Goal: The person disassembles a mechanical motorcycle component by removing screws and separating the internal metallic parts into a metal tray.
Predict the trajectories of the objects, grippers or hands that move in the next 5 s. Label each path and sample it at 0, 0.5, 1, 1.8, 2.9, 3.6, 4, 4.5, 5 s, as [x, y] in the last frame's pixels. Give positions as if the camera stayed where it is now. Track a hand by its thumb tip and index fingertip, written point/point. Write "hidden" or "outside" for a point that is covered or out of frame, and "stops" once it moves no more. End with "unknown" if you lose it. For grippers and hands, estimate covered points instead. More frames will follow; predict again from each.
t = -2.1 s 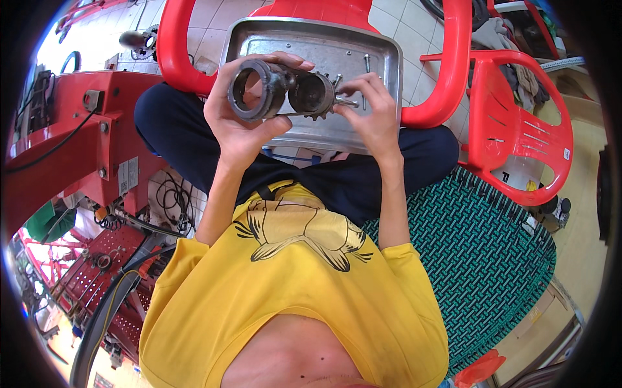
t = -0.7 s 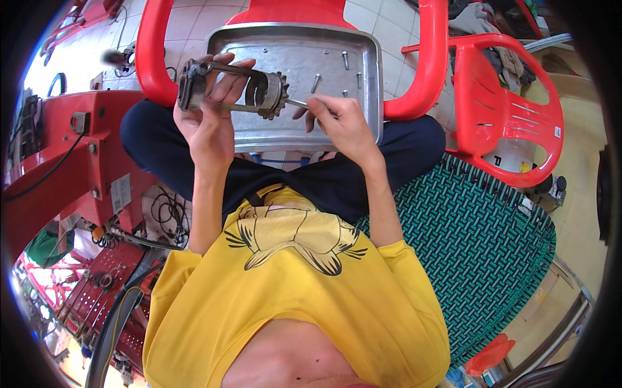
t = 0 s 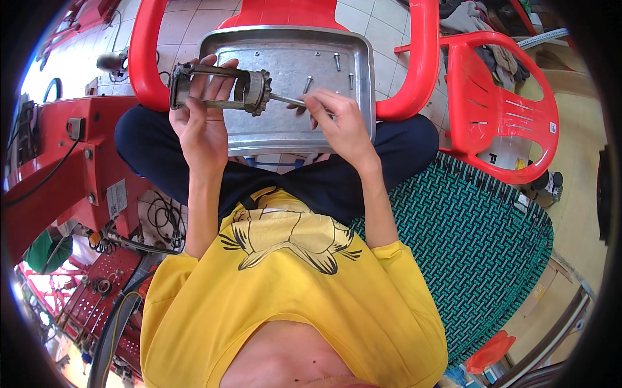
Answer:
metal cage assembly with sprocket: [221, 88] [223, 93] [220, 98] [260, 98] [265, 84] stops
long steel bolt: [291, 101] [304, 104] [305, 105] [302, 89] [281, 90] stops
left hand: [184, 99]/[197, 61] [187, 104]/[197, 65] [180, 114]/[194, 66] [270, 86]/[251, 77] [276, 91]/[243, 83] [266, 57]/[255, 52] [258, 55]/[250, 48] [254, 71]/[253, 59] [262, 67]/[256, 59]
right hand: [298, 109]/[301, 106] [300, 115]/[309, 103] [305, 108]/[308, 100] [295, 69]/[301, 68] [338, 73]/[348, 64] [338, 113]/[340, 89] [337, 111]/[341, 92] [339, 102]/[344, 89] [341, 92]/[342, 76]

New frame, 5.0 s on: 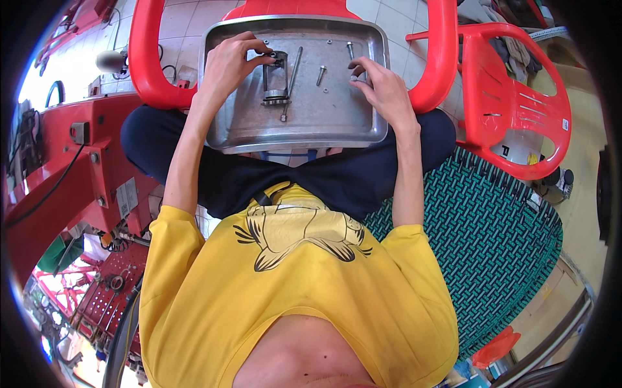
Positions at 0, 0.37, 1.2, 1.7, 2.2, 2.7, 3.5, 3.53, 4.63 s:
right hand: [355, 83]/[356, 66] [355, 82]/[356, 67] [356, 82]/[357, 70] [355, 85]/[357, 73] stops

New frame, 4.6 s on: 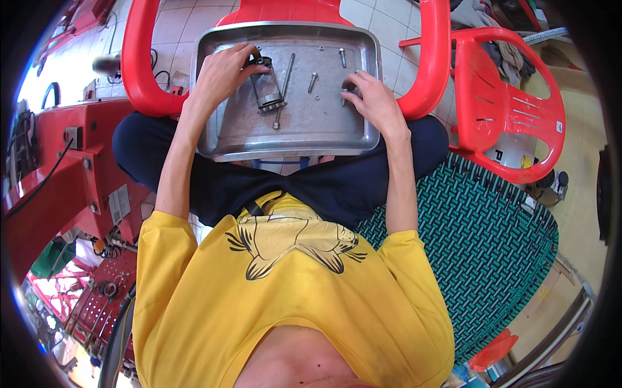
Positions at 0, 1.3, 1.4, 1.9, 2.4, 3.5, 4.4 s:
metal cage assembly with sprocket: [265, 84] [270, 84] [271, 86] [279, 93] [282, 93] [289, 94] [290, 94]
short silver hex bolt: [342, 57] [344, 60] [344, 53] [343, 50] [307, 53] [297, 60] [296, 63]
left hand: [264, 67]/[253, 56] [261, 67]/[255, 56] [260, 68]/[255, 57] [272, 74]/[271, 63] [279, 72]/[276, 63] [283, 73]/[281, 64] [282, 73]/[282, 64]
right hand: [346, 94]/[350, 85] [343, 52]/[354, 42] [339, 55]/[351, 46] [341, 53]/[349, 46] [306, 56]/[310, 47] [297, 65]/[298, 54] [286, 71]/[298, 60]

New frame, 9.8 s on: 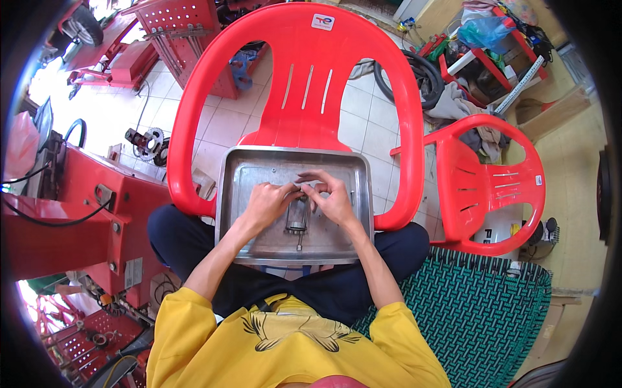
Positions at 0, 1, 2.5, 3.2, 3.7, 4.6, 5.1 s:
metal cage assembly with sprocket: [297, 212] [298, 211] [298, 212] [297, 215] [301, 226] stops
short silver hex bolt: [299, 185] [304, 184] [304, 187] [300, 188] [300, 201] [306, 201] [305, 202]
left hand: [299, 195]/[293, 189] [300, 194]/[295, 184] [295, 195]/[294, 185] [296, 199]/[291, 188] [296, 211]/[294, 195] stops
right hand: [300, 191]/[303, 179] [304, 187]/[306, 173] [301, 193]/[303, 177] [303, 188]/[302, 184] [303, 202]/[298, 187] [301, 212]/[299, 187] [298, 212]/[295, 186]

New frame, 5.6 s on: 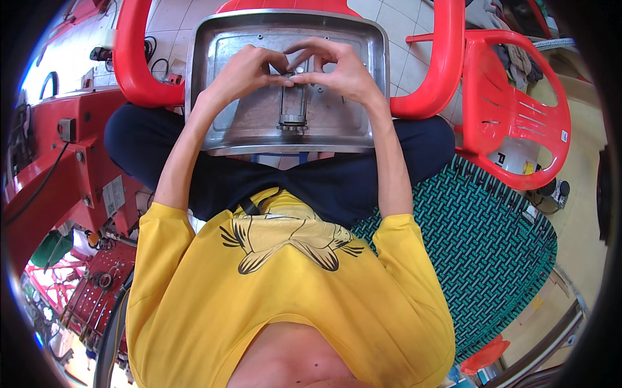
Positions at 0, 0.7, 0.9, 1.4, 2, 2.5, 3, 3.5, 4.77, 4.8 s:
right hand: [293, 85]/[291, 53] [297, 85]/[299, 67] [295, 85]/[295, 66] [298, 83]/[304, 66] [308, 79]/[309, 67] [296, 81]/[303, 69] [298, 80]/[301, 62] [293, 82]/[300, 69] [297, 79]/[298, 68] [298, 75]/[298, 67]

